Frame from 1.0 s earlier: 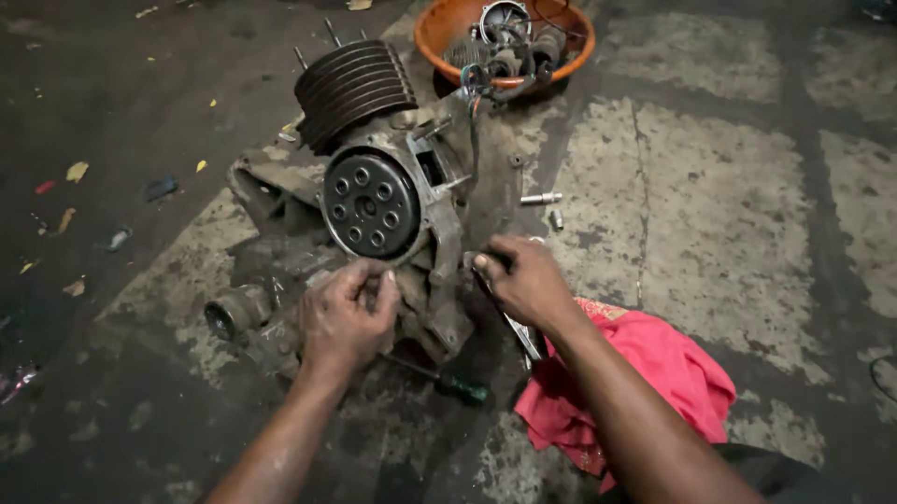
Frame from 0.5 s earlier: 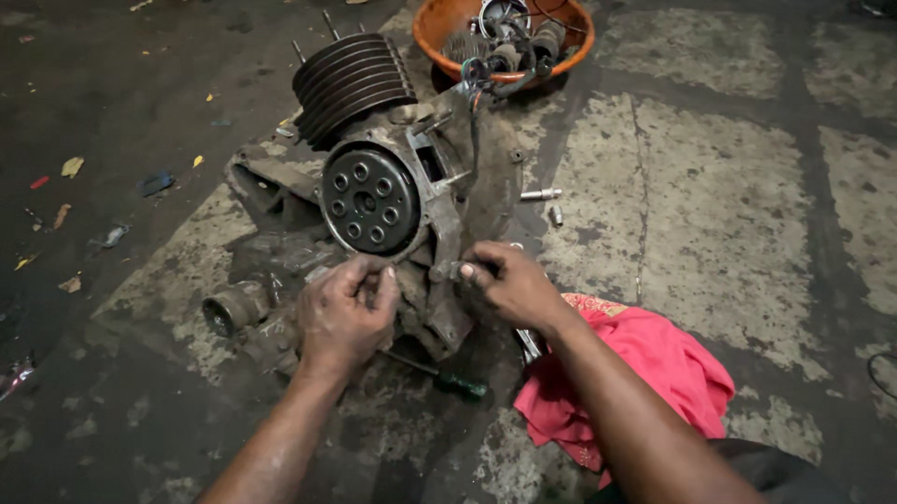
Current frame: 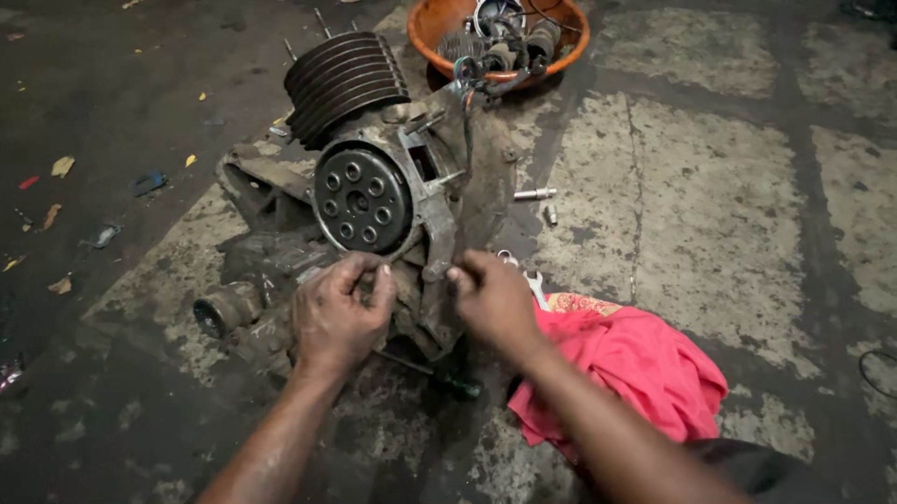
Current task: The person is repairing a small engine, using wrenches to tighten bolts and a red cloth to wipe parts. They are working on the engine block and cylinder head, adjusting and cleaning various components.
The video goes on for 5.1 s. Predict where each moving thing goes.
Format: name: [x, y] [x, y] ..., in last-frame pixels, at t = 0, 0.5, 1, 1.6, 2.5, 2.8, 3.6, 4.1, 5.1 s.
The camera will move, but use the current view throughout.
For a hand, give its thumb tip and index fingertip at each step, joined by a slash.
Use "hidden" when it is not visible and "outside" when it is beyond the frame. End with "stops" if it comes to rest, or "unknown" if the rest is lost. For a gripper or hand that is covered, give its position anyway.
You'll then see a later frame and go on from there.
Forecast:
silver metal socket: [454, 276] [457, 264] [438, 288] [457, 295] [480, 302] [471, 313] [462, 324] [461, 319] [458, 310]
right hand: [453, 273]/[462, 267] [459, 260]/[456, 248] [439, 292]/[452, 287] [458, 309]/[454, 294] [487, 297]/[487, 286] [472, 324]/[476, 308] [482, 330]/[481, 334] [481, 335]/[487, 332] [467, 325]/[470, 309]

